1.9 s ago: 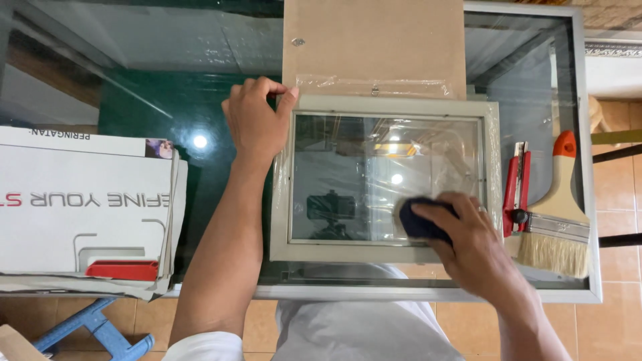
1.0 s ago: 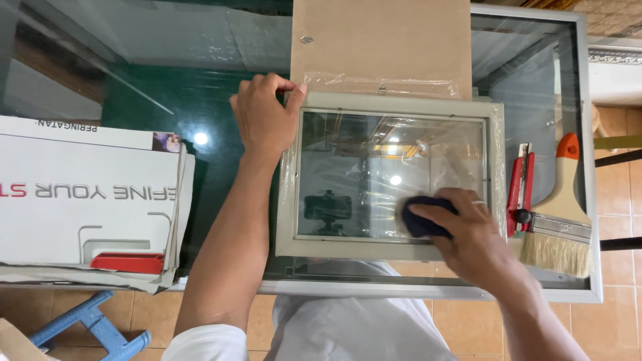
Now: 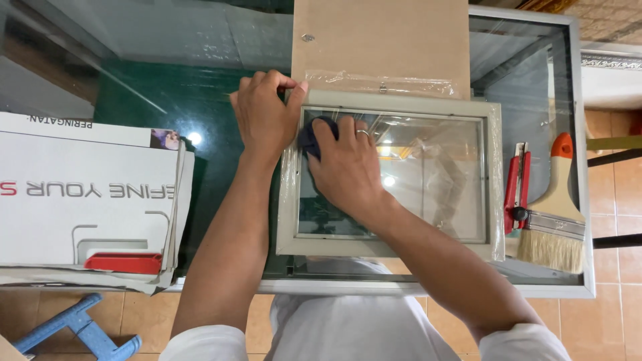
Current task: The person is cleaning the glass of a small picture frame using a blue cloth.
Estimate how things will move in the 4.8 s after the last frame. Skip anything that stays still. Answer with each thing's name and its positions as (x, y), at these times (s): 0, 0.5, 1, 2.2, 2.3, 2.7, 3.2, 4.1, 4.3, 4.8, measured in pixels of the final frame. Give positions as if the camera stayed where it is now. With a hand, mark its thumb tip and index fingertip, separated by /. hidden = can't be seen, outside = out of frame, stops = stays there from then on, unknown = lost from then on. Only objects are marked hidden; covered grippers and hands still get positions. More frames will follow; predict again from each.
dark blue cloth: (317, 137) (441, 139) (311, 160) (473, 134) (465, 159) (435, 216) (396, 194) (458, 168) (413, 159) (406, 143)
right hand: (314, 154)/(319, 122) (434, 152)/(452, 129) (316, 180)/(305, 149) (475, 145)/(474, 131) (470, 174)/(464, 147) (446, 233)/(419, 208) (398, 211)/(383, 183) (447, 176)/(464, 153) (403, 170)/(415, 144) (402, 159)/(411, 130)

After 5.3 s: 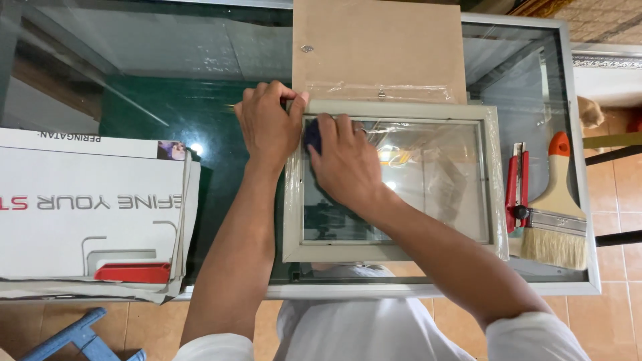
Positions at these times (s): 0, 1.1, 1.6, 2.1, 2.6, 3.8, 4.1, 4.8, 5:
dark blue cloth: (314, 135) (458, 136) (429, 225) (408, 152) (382, 145) (343, 220) (315, 124) (313, 133) (334, 131)
right hand: (312, 148)/(324, 115) (450, 151)/(468, 135) (422, 241)/(428, 211) (403, 167)/(413, 137) (381, 160)/(388, 133) (338, 236)/(341, 206) (315, 130)/(320, 117) (317, 145)/(318, 122) (335, 142)/(341, 121)

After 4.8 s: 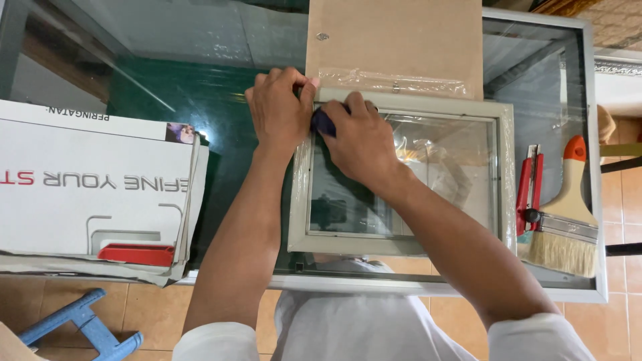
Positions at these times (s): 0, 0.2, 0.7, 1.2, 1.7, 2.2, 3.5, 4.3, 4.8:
dark blue cloth: (324, 121) (345, 121) (430, 134) (401, 144) (353, 150) (469, 182) (326, 181) (333, 168) (469, 175)
right hand: (327, 134)/(329, 111) (345, 132)/(353, 111) (423, 147)/(444, 131) (398, 160)/(414, 137) (343, 165)/(355, 130) (460, 189)/(480, 168) (314, 201)/(321, 162) (321, 189)/(330, 149) (457, 187)/(478, 159)

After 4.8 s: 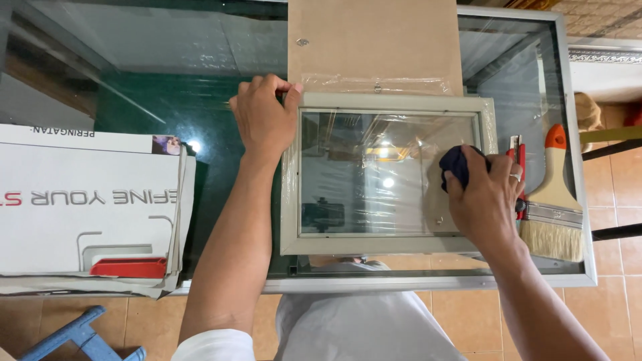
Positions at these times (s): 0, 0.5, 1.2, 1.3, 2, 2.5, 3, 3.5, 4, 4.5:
dark blue cloth: (457, 166) (346, 148) (326, 126) (378, 123) (309, 115) (318, 224) (469, 218) (312, 187) (397, 166) (416, 139)
right hand: (447, 178)/(464, 149) (342, 166)/(348, 129) (324, 147)/(333, 117) (375, 139)/(389, 115) (312, 136)/(308, 108) (325, 242)/(311, 219) (481, 238)/(463, 209) (318, 206)/(308, 181) (397, 186)/(396, 153) (411, 154)/(423, 128)

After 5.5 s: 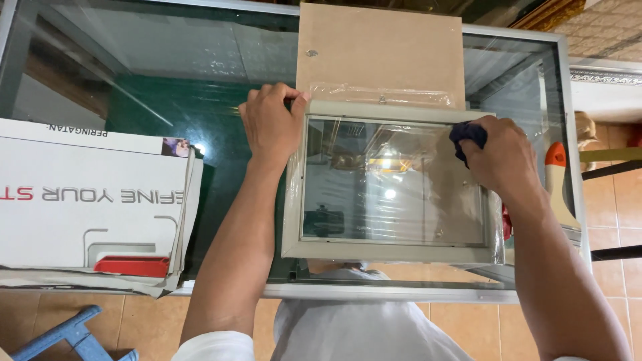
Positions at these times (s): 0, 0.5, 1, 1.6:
dark blue cloth: (466, 138) (463, 238) (312, 200) (358, 161)
right hand: (468, 147)/(474, 132) (474, 255)/(456, 228) (318, 219)/(311, 194) (354, 178)/(367, 154)

